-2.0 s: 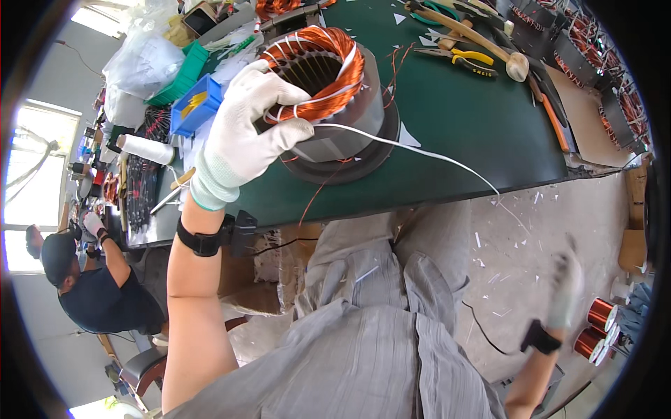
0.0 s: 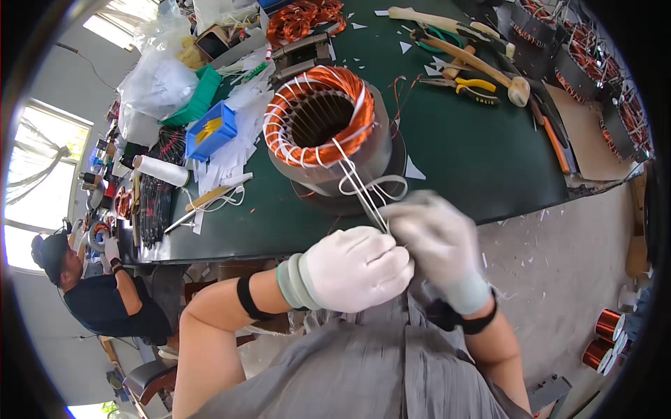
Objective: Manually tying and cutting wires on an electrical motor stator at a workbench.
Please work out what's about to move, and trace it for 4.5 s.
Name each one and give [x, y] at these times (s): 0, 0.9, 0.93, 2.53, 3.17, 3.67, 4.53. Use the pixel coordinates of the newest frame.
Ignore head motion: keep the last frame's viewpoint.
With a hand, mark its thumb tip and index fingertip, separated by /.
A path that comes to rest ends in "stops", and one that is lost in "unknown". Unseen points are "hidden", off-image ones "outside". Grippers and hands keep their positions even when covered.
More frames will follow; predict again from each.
white binding cord: [367, 194] [427, 229] [443, 255] [357, 194] [376, 182] [410, 229] [364, 215]
left hand: [380, 277]/[399, 268] [316, 160]/[299, 145] [319, 166]/[302, 148] [377, 258]/[396, 247] [344, 154]/[328, 140] [312, 162]/[310, 151] [244, 78]/[262, 54]
right hand: [434, 221]/[418, 217] [590, 313]/[596, 297] [591, 324]/[598, 309] [505, 227]/[496, 215] [338, 221]/[341, 218] [587, 319]/[596, 307] [385, 198]/[354, 168]

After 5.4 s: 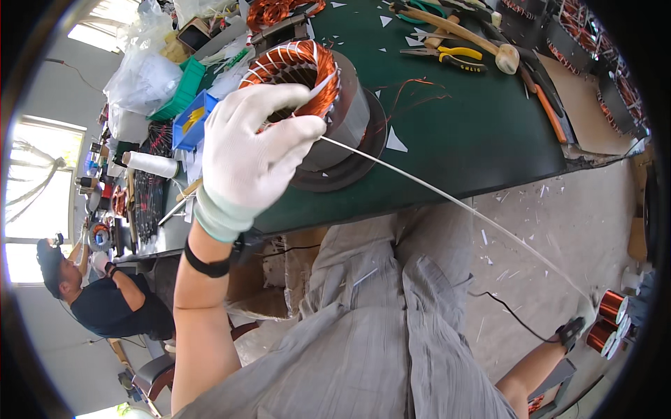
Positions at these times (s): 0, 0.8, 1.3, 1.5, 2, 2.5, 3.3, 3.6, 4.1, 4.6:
motor stator with copper windings: [309, 103] [288, 105] [305, 105] [295, 111] [296, 107] [296, 107] [295, 100] [284, 117] [299, 106] [298, 104]
white binding cord: [461, 205] [312, 153] [455, 214] [389, 199] [306, 157] [444, 187] [344, 140] [355, 153] [327, 158] [351, 151]
metal lacing needle: hidden [331, 159] [309, 140] [302, 132] [283, 116] [290, 135] [303, 171] [307, 168] [316, 162] [325, 155]
left hand: [300, 137]/[313, 125] [293, 152]/[287, 118] [291, 140]/[272, 126] [289, 150]/[273, 129] [244, 109]/[266, 99] [305, 157]/[318, 141] [301, 141]/[290, 124] [281, 144]/[270, 138] [280, 122]/[281, 97] [215, 71]/[221, 63]
right hand: [588, 284]/[594, 272] [330, 184]/[331, 199] [610, 308]/[617, 295] [556, 239]/[559, 211] [322, 168]/[324, 173] [600, 258]/[608, 241] [311, 196]/[312, 204] [560, 242]/[556, 223] [368, 194]/[339, 190] [371, 179]/[324, 179]

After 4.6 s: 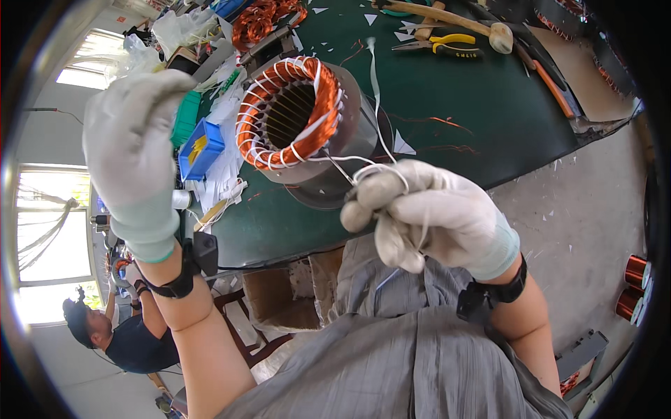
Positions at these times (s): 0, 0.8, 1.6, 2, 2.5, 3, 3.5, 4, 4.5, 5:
white binding cord: [367, 162] [454, 189] [357, 139] [422, 137] [467, 185] [437, 170] [400, 159] [347, 164] [360, 175] [394, 209]
metal lacing needle: [340, 170] hidden hidden hidden [578, 230] [559, 210] [455, 191] [460, 185] [459, 198] [491, 181]
left hand: [211, 94]/[216, 85] [303, 165]/[316, 148] [326, 246]/[320, 242] [320, 246]/[313, 251] [266, 241]/[279, 231] [360, 250]/[360, 223] [401, 218]/[401, 209] [407, 225]/[408, 216] [391, 225]/[394, 209] [355, 216]/[362, 200]
right hand: [391, 192]/[341, 194] [582, 230]/[577, 213] [369, 263]/[344, 237] [576, 162]/[554, 125] [586, 226]/[576, 216] [568, 201]/[534, 179] [453, 224]/[425, 221] [428, 214]/[415, 202] [431, 213]/[416, 198] [459, 194]/[450, 186]

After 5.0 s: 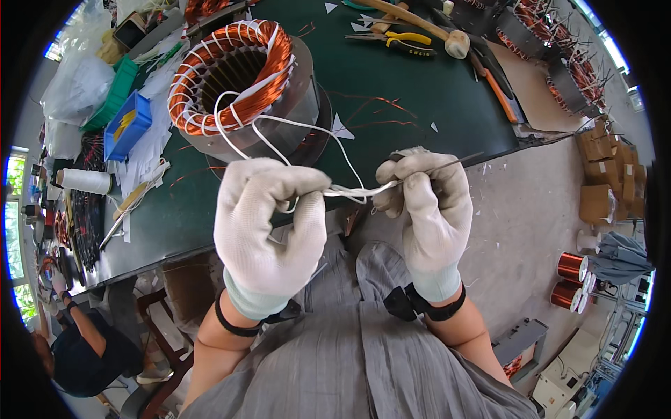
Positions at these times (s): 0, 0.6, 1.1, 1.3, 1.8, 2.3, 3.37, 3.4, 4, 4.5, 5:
motor stator with copper windings: [241, 90] [241, 90] [241, 90] [241, 90] [244, 88] [243, 79] [239, 88] [251, 81] stops
white binding cord: [341, 189] [369, 233] [494, 164] [409, 170] [387, 181] [299, 131] [359, 182] [366, 172] [409, 200] [307, 161] [300, 148]
metal lacing needle: [446, 167] [457, 146] hidden hidden hidden hidden hidden hidden hidden hidden hidden
left hand: [295, 196]/[306, 176] [316, 280]/[312, 276] [235, 368]/[234, 349] [287, 320]/[304, 302] [212, 160]/[238, 140] [316, 188]/[346, 164] [234, 118]/[214, 110] [236, 119]/[218, 108] [331, 216]/[346, 171] [148, 105]/[156, 83] [176, 45]/[203, 29]
right hand: [410, 178]/[402, 168] [464, 170]/[447, 175] [554, 208]/[549, 199] [551, 227]/[548, 209] [538, 240]/[536, 228] [445, 174]/[439, 151] [571, 240]/[568, 223] [576, 259]/[579, 243] [587, 278]/[593, 270] [378, 188]/[350, 166] [304, 163]/[280, 157]

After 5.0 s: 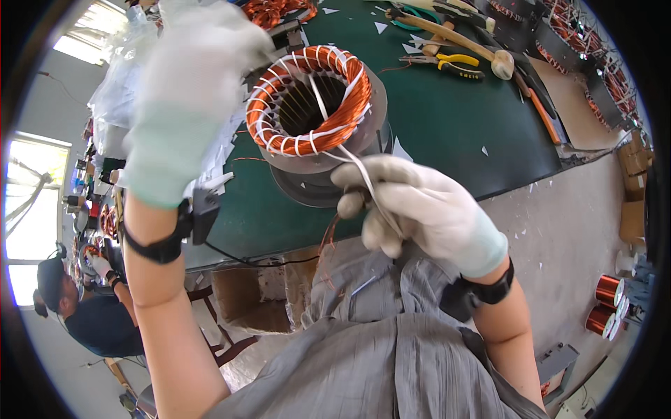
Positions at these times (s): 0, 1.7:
white binding cord: [362, 173] [465, 210]
left hand: [245, 75]/[268, 61] [316, 161]/[297, 137]
right hand: [366, 187]/[343, 178] [608, 272]/[614, 256]

